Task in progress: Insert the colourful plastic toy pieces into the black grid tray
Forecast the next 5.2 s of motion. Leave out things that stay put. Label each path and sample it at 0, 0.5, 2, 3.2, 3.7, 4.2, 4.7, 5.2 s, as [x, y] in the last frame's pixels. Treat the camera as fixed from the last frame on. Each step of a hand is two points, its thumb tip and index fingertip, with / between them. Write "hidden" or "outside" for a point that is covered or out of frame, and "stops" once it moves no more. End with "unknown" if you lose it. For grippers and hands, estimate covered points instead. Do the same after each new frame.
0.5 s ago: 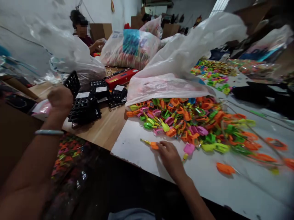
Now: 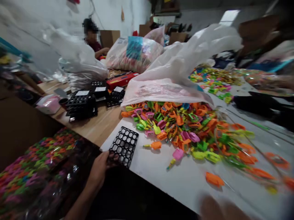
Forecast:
black grid tray: [123, 147] [130, 157] [136, 159] [135, 152] [135, 154] [137, 156] [133, 152] [137, 159]
orange toy watch: [155, 145] [155, 145] [128, 131] [120, 135] stops
left hand: [107, 148]/[111, 152] [120, 166]/[124, 175] [126, 147]/[126, 138] [126, 149]/[123, 138] [126, 144]/[123, 137] [126, 138]/[125, 138] [126, 138]/[125, 140] [127, 141]/[125, 143]
right hand: [162, 167]/[159, 158] [152, 165]/[147, 156] [127, 136]/[128, 135] unknown

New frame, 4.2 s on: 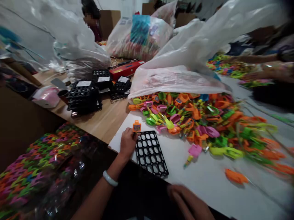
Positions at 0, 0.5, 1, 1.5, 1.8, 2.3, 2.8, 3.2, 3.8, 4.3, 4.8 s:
black grid tray: [151, 153] [147, 150] [152, 156] [152, 160] stops
pink toy watch: [195, 151] [195, 151] [199, 151] [154, 131] [150, 131] [143, 131] stops
green toy watch: hidden hidden hidden [152, 122] [152, 122] [152, 122] [156, 128] [152, 132] [147, 132] [136, 131] [136, 131]
green toy watch: hidden hidden hidden hidden hidden hidden hidden hidden hidden [156, 121] [151, 130]
left hand: [138, 133]/[137, 134] [138, 133]/[137, 135] [139, 137]/[137, 139] [139, 139]/[139, 138] [139, 139]/[140, 138] [139, 138]/[139, 139] [139, 138]/[139, 138] [139, 138]/[139, 137] [139, 138]/[139, 137] [136, 139]/[136, 138] [135, 139]/[136, 138]
right hand: [170, 191]/[165, 182] [150, 160]/[150, 145] [190, 157]/[195, 163] [144, 136]/[144, 137] [145, 137]/[142, 137] [163, 123]/[160, 125] [147, 135]/[149, 138] [150, 138]/[148, 137] [148, 137]/[142, 136] [153, 127]/[155, 129] [151, 136]/[147, 135]

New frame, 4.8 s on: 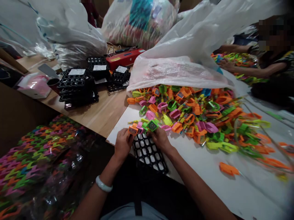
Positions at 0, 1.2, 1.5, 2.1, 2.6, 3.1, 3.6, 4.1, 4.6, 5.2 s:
black grid tray: [149, 152] [144, 151] [144, 150] [147, 149] [150, 148] [142, 147] [134, 146] [148, 147] [152, 147] [146, 147]
green toy watch: [153, 125] [141, 124] stops
pink toy watch: [151, 116] [154, 120] [150, 124] [144, 122] stops
pink toy watch: [166, 128] [166, 128] [166, 128] [163, 124] [141, 135] [130, 136] stops
yellow toy watch: [168, 120] [168, 120] [168, 120] [168, 120] [168, 120] [168, 120] [159, 128] [162, 130] [145, 132] [138, 132]
left hand: [133, 133]/[134, 132] [128, 135]/[128, 133] [129, 135]/[129, 132] [129, 134]/[129, 133] [129, 134]/[130, 134] [123, 134]/[126, 131] [112, 140]/[113, 135] [131, 139]/[132, 137] [134, 139]/[135, 137] [129, 139]/[129, 136]
right hand: [149, 130]/[146, 129] [148, 127]/[149, 127] [146, 128]/[145, 127] [168, 124]/[166, 124] [135, 140]/[135, 142] [143, 132]/[140, 131] [164, 125]/[160, 123] [152, 134]/[153, 135] [141, 137]/[138, 134] [157, 122]/[158, 121]

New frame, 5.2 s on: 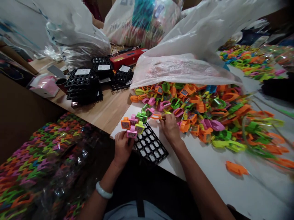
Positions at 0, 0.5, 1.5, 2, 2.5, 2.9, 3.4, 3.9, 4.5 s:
orange toy watch: [156, 117] [152, 123] [145, 126] hidden hidden hidden hidden hidden hidden
yellow toy watch: [170, 115] [170, 115] [170, 115] [167, 122] [157, 125] [159, 120] [152, 125] [150, 126] hidden
left hand: [133, 136]/[132, 133] [133, 135]/[134, 133] [136, 136]/[134, 131] [152, 118]/[151, 106] [150, 115]/[151, 106] [149, 116]/[150, 106] [156, 116]/[155, 106] stops
right hand: [161, 119]/[162, 118] [143, 129]/[146, 127] [148, 128]/[145, 127] [170, 122]/[164, 117] [167, 122]/[164, 122] [146, 127]/[146, 126] [144, 126]/[139, 122] [165, 121]/[160, 121] [165, 124]/[170, 126]

